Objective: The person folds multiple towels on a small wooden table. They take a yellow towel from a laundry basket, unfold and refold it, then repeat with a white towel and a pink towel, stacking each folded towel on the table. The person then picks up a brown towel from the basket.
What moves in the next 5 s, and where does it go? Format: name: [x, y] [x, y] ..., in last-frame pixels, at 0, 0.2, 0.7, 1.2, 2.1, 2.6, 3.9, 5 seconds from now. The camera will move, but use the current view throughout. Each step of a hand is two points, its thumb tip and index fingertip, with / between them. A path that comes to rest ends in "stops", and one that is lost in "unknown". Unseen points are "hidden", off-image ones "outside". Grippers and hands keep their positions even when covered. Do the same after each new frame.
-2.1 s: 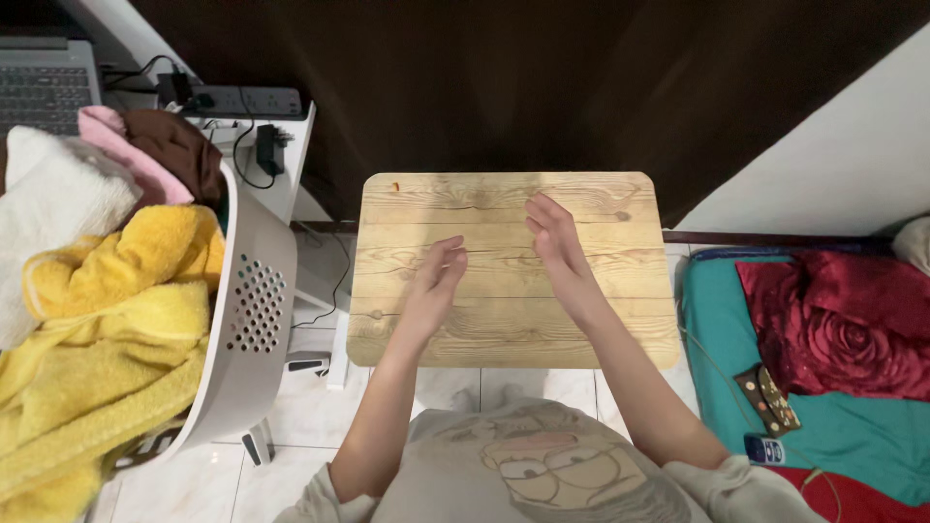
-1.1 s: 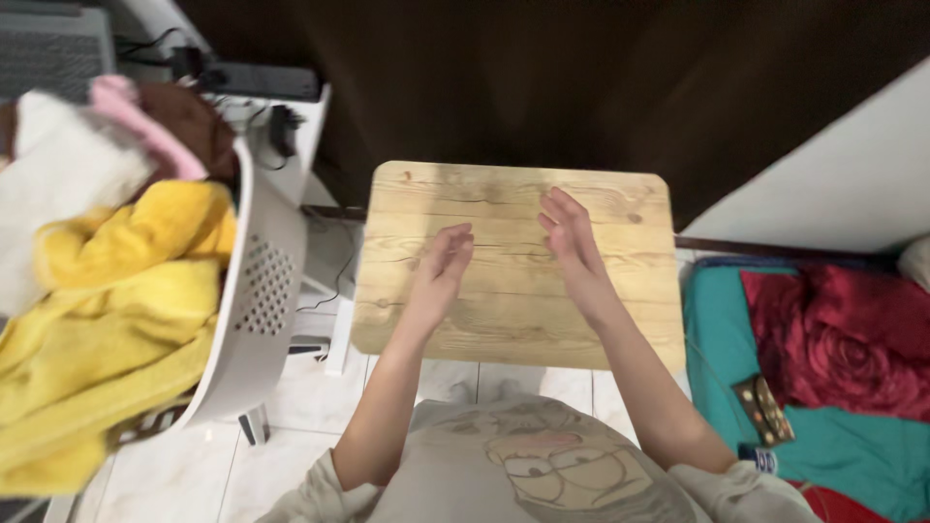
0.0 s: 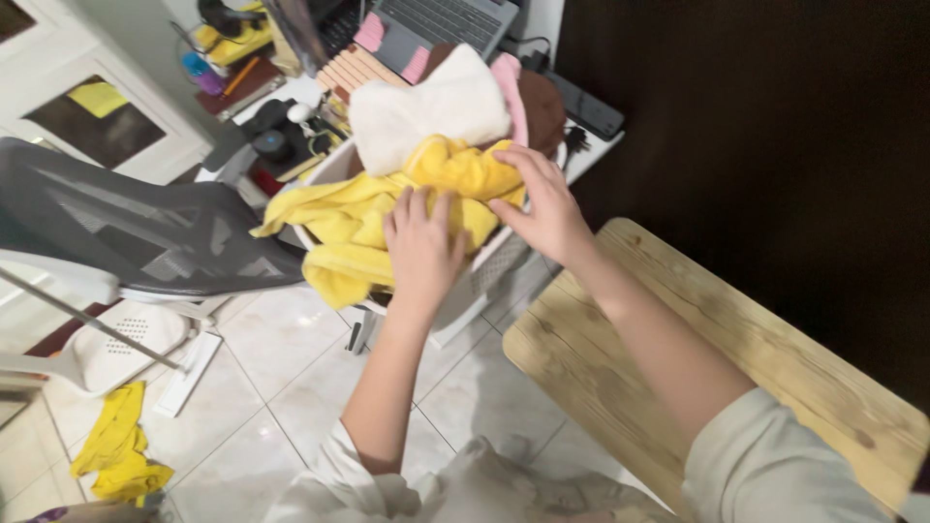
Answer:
golden yellow towel with avocado embroidery: [465, 167] [458, 166] [522, 148] [687, 284] [722, 334] [725, 323] [730, 334] [764, 340]
left hand: [465, 233]/[449, 191] [481, 245]/[445, 194] [487, 208]/[448, 171] [603, 238]/[645, 245] [682, 287]/[684, 273] [682, 314]/[712, 273] [692, 347]/[677, 323] [760, 327]/[754, 288]
right hand: [495, 205]/[499, 154] [482, 201]/[481, 153] [594, 113]/[587, 94] [763, 291]/[761, 289] [771, 381]/[817, 388] [795, 361]/[811, 353] [708, 368]/[739, 365] [807, 334]/[787, 321]

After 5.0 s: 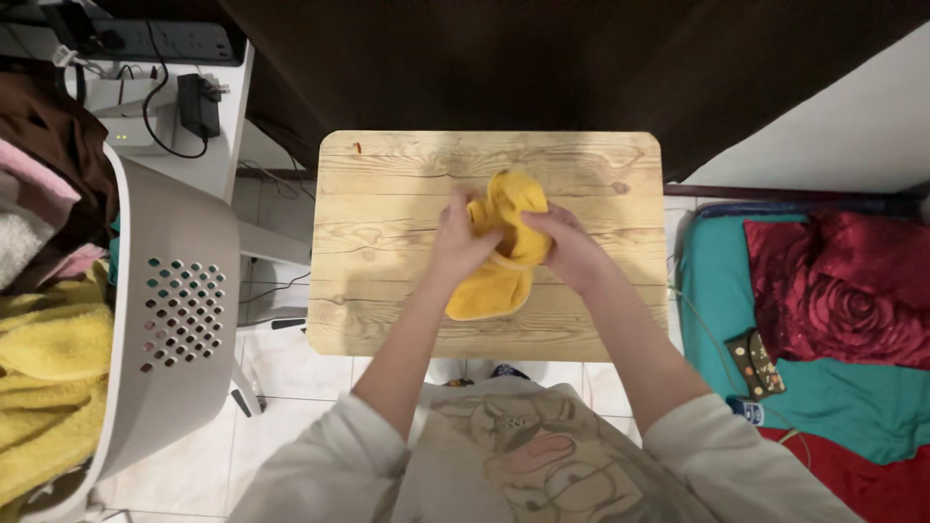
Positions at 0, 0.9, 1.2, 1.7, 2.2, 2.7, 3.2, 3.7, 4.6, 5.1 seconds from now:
golden yellow towel with avocado embroidery: [504, 244] [528, 228] [519, 240] [535, 238] [496, 228] [502, 254] [488, 253] [486, 232] [503, 229] [506, 231]
left hand: [499, 228]/[475, 190] [484, 151]/[522, 157] [482, 176]/[501, 187] [468, 192]/[413, 124] [512, 156]/[509, 159] [387, 175]/[378, 170] [482, 259]/[482, 233] [481, 232]/[488, 202] [479, 198]/[484, 183] [474, 228]/[462, 196]
right hand: [531, 217]/[514, 208] [593, 167]/[604, 163] [555, 201]/[565, 194] [604, 193]/[604, 149] [566, 241]/[560, 215] [587, 233]/[588, 195] [570, 288]/[587, 259] [605, 243]/[606, 224] [629, 244]/[637, 218] [702, 225]/[695, 202]

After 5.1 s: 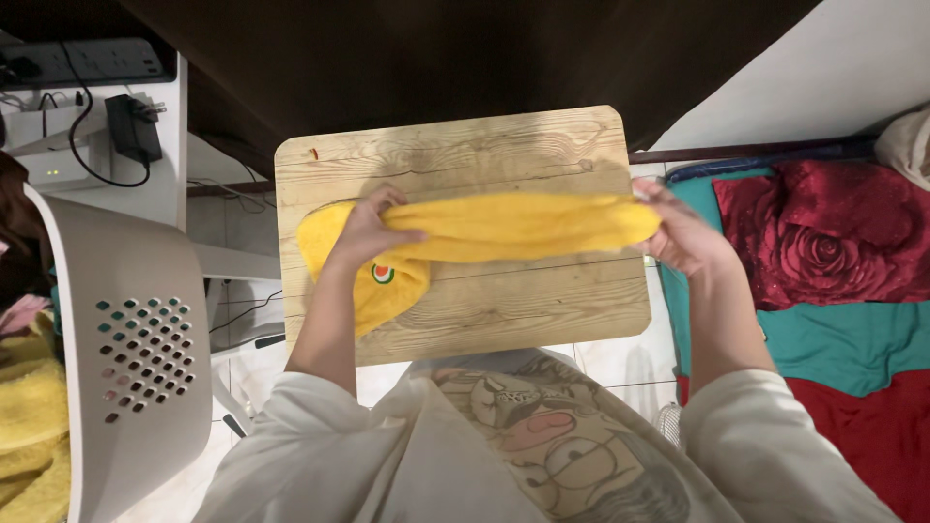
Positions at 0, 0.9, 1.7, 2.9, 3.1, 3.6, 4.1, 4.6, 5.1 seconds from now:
golden yellow towel with avocado embroidery: [458, 235] [446, 239] [473, 227] [463, 241] [461, 241] [476, 201] [488, 148] [457, 252] [458, 254]
left hand: [424, 238]/[408, 207] [516, 228]/[505, 212] [490, 187]/[507, 147] [464, 228]/[462, 218] [455, 211]/[452, 203] [436, 146]/[424, 142] [431, 122]/[413, 104] [412, 329]/[420, 304] [427, 315]/[412, 300]
right hand: [644, 203]/[635, 182] [594, 177]/[592, 175] [680, 166]/[699, 160] [476, 252]/[475, 247] [496, 241]/[513, 223] [563, 133]/[546, 129] [550, 109]/[563, 51] [502, 329]/[494, 299] [516, 315]/[521, 293]

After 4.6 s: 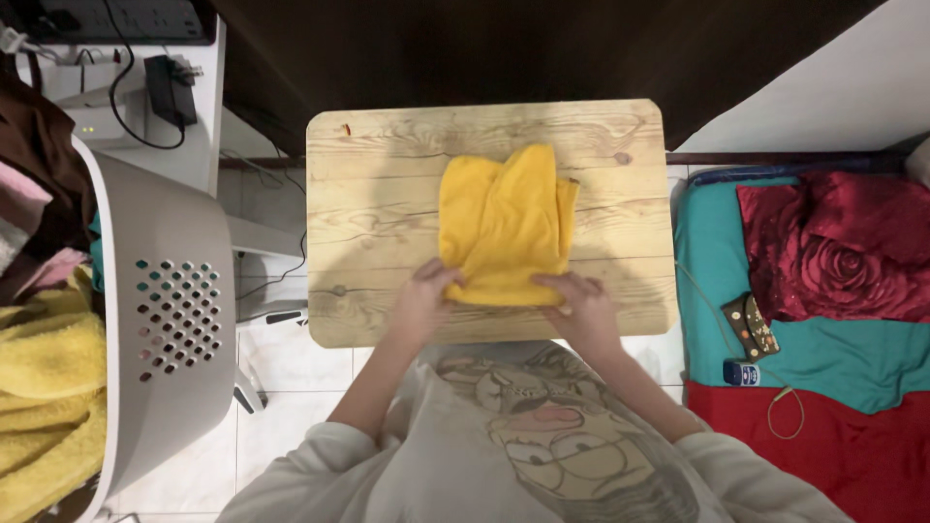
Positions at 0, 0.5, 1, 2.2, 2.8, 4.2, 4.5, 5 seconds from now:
golden yellow towel with avocado embroidery: [506, 228] [512, 229] [511, 232] [502, 208] [549, 168] [631, 205] stops
pale yellow towel: [49, 400] [49, 400] [49, 400] [49, 400] hidden [107, 505] [103, 500] [284, 363]
left hand: [450, 302]/[461, 278] [470, 289]/[457, 272] [485, 258]/[477, 239] [474, 231]/[445, 197] [521, 200]/[504, 159] outside outside outside
right hand: [541, 310]/[536, 279] [559, 296]/[567, 275] [549, 278]/[566, 252] [521, 265]/[504, 222] [589, 219]/[565, 177] outside/[129, 483] outside/[52, 514] [268, 449]/[201, 402]

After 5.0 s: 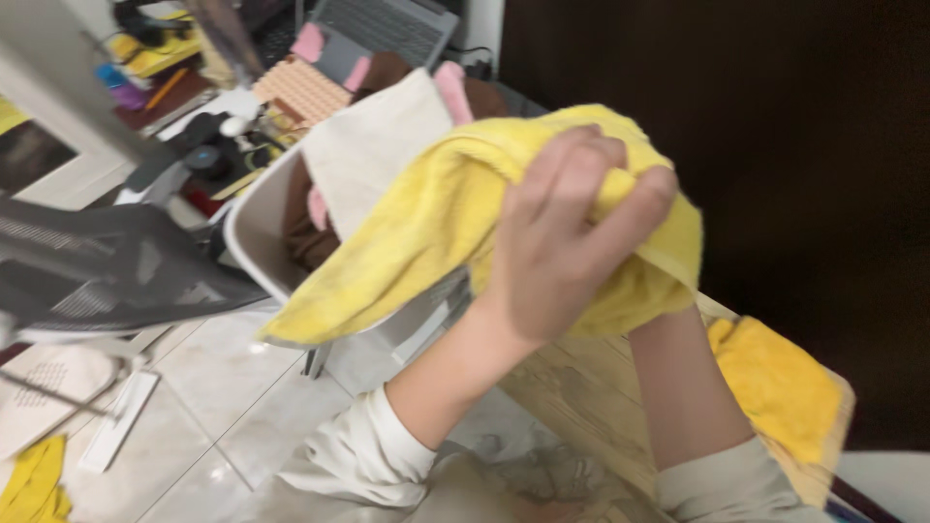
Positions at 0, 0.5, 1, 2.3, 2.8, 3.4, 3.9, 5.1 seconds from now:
pale yellow towel: [538, 211] [696, 278] [699, 263] [708, 252] [647, 302] [612, 302] [581, 308] [599, 312]
left hand: [644, 195]/[668, 166] [741, 268]/[766, 241] [650, 147]/[653, 140] [614, 164]/[621, 144] [570, 231]/[561, 237] [693, 322]/[684, 314] [636, 290]/[633, 280] [665, 232]/[653, 232]
right hand: [623, 153]/[584, 138] [860, 236]/[804, 206] outside/[921, 282] outside [802, 350]/[787, 355] [670, 350]/[677, 333] [703, 352]/[675, 344] [735, 321]/[736, 296]

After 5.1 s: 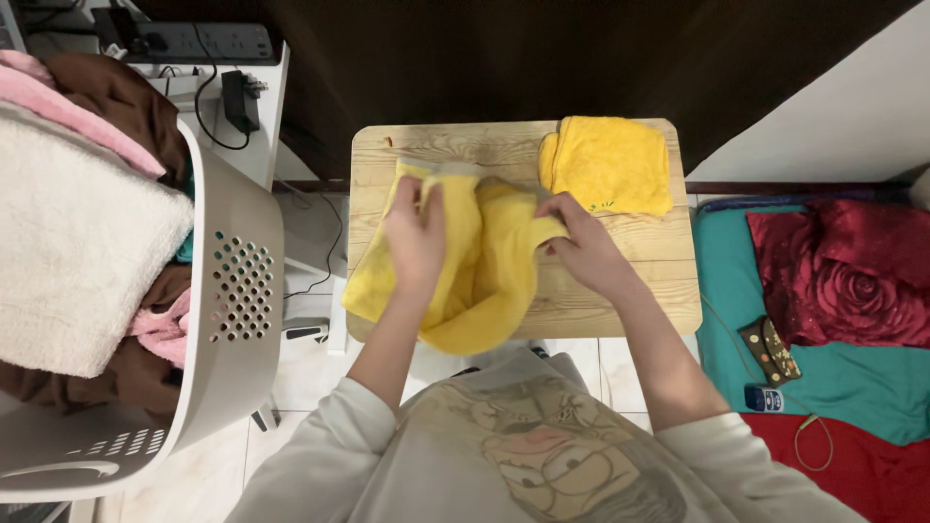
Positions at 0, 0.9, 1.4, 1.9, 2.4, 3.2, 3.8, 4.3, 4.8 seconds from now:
pale yellow towel: [458, 259] [472, 288] [493, 228] [491, 241] [495, 236] [538, 218] [529, 261] [525, 241] [536, 243]
left hand: [438, 195]/[428, 200] [503, 208]/[506, 190] [402, 133]/[408, 136] [348, 162]/[358, 165] [313, 159]/[323, 156] [327, 156]/[339, 158] [356, 189]/[353, 186] [413, 187]/[393, 167] [430, 208]/[435, 156]
right hand: [550, 243]/[539, 218] [524, 242]/[530, 221] [582, 239]/[599, 228] [609, 240]/[630, 223] [652, 227]/[675, 208] [748, 171]/[752, 173] [722, 199]/[723, 202] [644, 180]/[662, 170] [649, 211]/[647, 199]

